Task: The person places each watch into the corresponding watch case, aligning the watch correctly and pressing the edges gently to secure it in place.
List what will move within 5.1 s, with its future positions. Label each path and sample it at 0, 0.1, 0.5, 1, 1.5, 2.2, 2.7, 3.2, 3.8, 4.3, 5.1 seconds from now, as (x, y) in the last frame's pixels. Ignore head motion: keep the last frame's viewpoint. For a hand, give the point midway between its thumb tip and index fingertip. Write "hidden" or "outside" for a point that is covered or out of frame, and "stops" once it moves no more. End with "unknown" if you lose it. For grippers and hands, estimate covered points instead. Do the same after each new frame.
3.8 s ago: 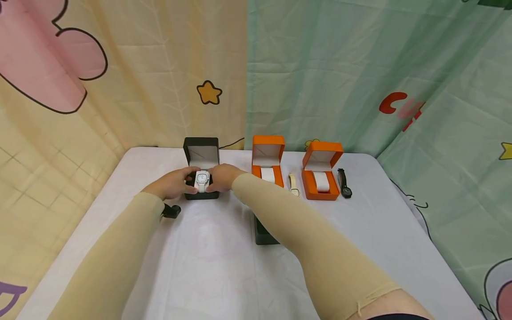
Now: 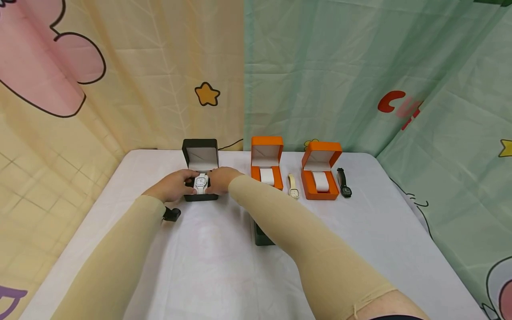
right hand: (206, 186) (206, 186) (206, 186) (206, 186) (207, 186) (217, 153) (209, 134) (208, 138) (210, 142) (210, 144) (208, 148)

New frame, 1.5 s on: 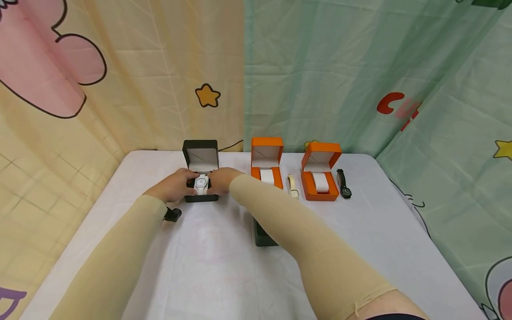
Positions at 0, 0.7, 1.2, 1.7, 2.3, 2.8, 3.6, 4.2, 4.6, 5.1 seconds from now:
left hand: (194, 184) (178, 152) (183, 137) (187, 140) (187, 143) (187, 144) (186, 149) (186, 153) (186, 156) (186, 162)
right hand: (207, 187) (218, 154) (209, 135) (209, 139) (210, 143) (210, 145) (209, 149) (208, 153) (208, 157) (208, 163)

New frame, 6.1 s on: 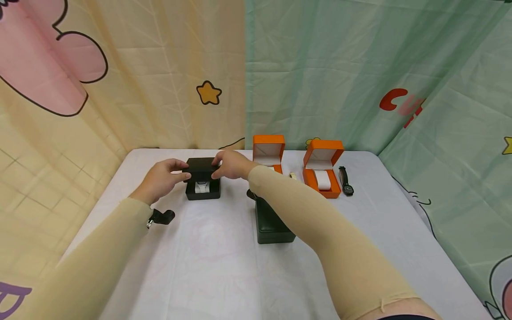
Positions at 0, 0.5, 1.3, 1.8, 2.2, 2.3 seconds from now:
left hand: (186, 171) (186, 177) (187, 181) (187, 182) (193, 178) (199, 173)
right hand: (210, 172) (211, 177) (211, 182) (212, 182) (225, 167) (233, 162)

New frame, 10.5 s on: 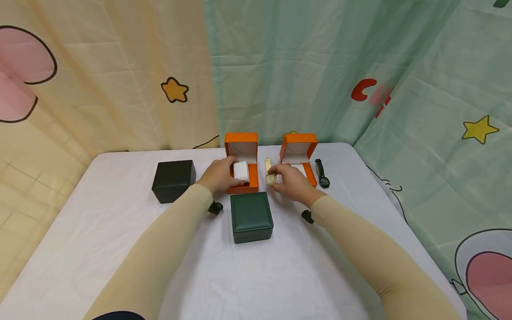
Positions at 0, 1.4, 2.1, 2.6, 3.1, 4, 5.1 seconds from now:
cream-strapped gold watch: (270, 178) (268, 172) (255, 174) stops
right hand: (267, 180) (264, 175) (252, 176) (249, 178) (248, 178) (247, 170) (249, 172)

